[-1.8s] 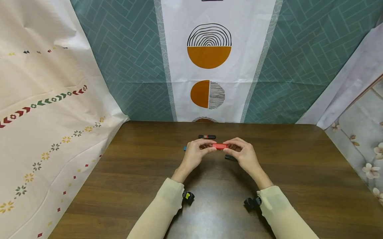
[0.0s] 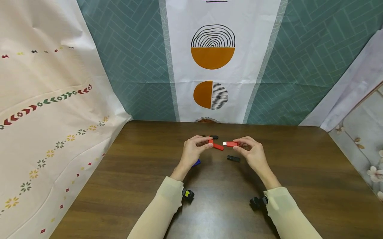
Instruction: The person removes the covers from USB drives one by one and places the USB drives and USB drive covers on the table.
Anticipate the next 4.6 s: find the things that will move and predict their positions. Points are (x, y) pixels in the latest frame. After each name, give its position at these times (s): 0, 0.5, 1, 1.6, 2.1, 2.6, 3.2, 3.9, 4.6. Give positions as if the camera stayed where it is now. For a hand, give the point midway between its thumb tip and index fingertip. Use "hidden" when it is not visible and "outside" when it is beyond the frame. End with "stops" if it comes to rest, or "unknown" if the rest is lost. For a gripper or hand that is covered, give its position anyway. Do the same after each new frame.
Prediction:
red USB drive: (232, 144) (233, 144) (237, 141) (239, 135) (240, 136) (240, 138) (237, 139) stops
red USB cap: (211, 141) (210, 142) (213, 140) (219, 136) (224, 136) (227, 137) stops
left hand: (211, 142) (211, 143) (213, 141) (220, 136) (224, 136) stops
right hand: (231, 145) (233, 145) (237, 142) (240, 135) (240, 136) (240, 137) (238, 139) (237, 139) (239, 137)

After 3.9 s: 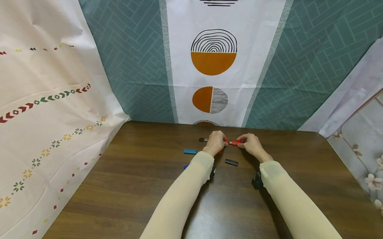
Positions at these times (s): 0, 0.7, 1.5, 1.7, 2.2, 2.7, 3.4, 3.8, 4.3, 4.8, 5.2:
red USB drive: (221, 152) (221, 152) (221, 152) (221, 152) (221, 152) (221, 152) (213, 150) (213, 151) (215, 151) (222, 147) (227, 147)
red USB cap: hidden hidden (211, 148) (211, 148) (211, 148) (211, 148) (210, 148) (209, 148) (211, 148) (217, 145) (221, 145)
left hand: (227, 143) (226, 140) (217, 140) (216, 141) (211, 141) (210, 143) (207, 146) (206, 146) (207, 147) (215, 145) (221, 145)
right hand: (236, 143) (238, 140) (231, 140) (227, 141) (219, 145) (217, 149) (214, 151) (214, 151) (216, 151) (221, 148) (225, 147)

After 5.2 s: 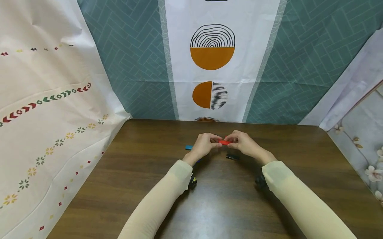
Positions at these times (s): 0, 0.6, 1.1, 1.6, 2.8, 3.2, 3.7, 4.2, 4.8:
red USB drive: (226, 143) (229, 135) (233, 134) (238, 133) (237, 134) (237, 134) (237, 135) (236, 138) (237, 140)
red USB cap: (221, 141) (223, 134) (227, 133) (224, 134) (226, 134) (226, 135) (226, 137) stops
left hand: (221, 142) (224, 135) (227, 134) (224, 134) (226, 135) (226, 137) (226, 138) stops
right hand: (225, 144) (228, 136) (231, 135) (237, 135) (237, 134) (236, 134) (236, 136) (235, 139) (236, 141)

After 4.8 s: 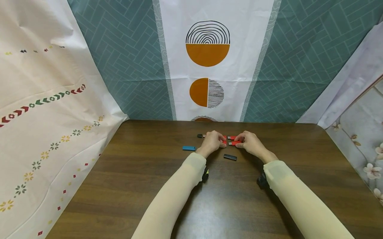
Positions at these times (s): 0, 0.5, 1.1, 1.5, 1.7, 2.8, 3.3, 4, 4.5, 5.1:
left hand: (225, 143) (225, 143) (225, 142) (226, 141) (225, 143) (225, 150) (225, 151) stops
right hand: (234, 144) (233, 144) (234, 143) (235, 142) (234, 145) (232, 154) stops

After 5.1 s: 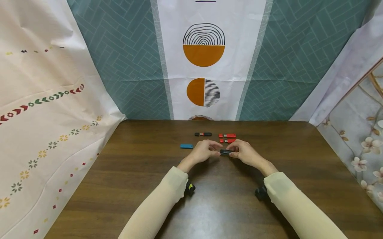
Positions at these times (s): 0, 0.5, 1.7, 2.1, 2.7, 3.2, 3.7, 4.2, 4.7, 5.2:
black USB drive: (227, 152) (223, 150) (218, 149) (217, 149) (219, 151) (219, 151) (219, 152) (219, 152) (221, 150) (222, 149)
black USB cap: (222, 151) (217, 150) (210, 148) (210, 149) (212, 150) (212, 151) (212, 151) (211, 151) (211, 150) (208, 148)
left hand: (220, 151) (218, 150) (212, 149) (211, 150) (213, 153) (213, 153) (213, 153) (213, 153) (211, 152) (208, 150)
right hand: (227, 153) (222, 152) (218, 150) (217, 151) (218, 152) (218, 153) (218, 153) (218, 153) (220, 151) (222, 150)

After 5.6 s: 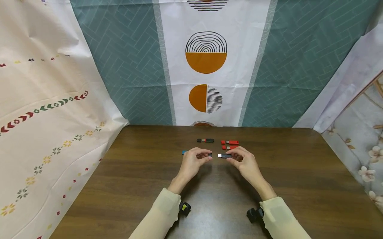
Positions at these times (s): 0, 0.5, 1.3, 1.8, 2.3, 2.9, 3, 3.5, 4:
black USB drive: (225, 156) (223, 150) (213, 143) (210, 146) (208, 146) stops
black USB cap: (210, 155) (204, 148) (199, 141) (199, 144) stops
left hand: (210, 156) (204, 149) (199, 142) stops
right hand: (225, 157) (222, 151) (213, 144) (210, 146) stops

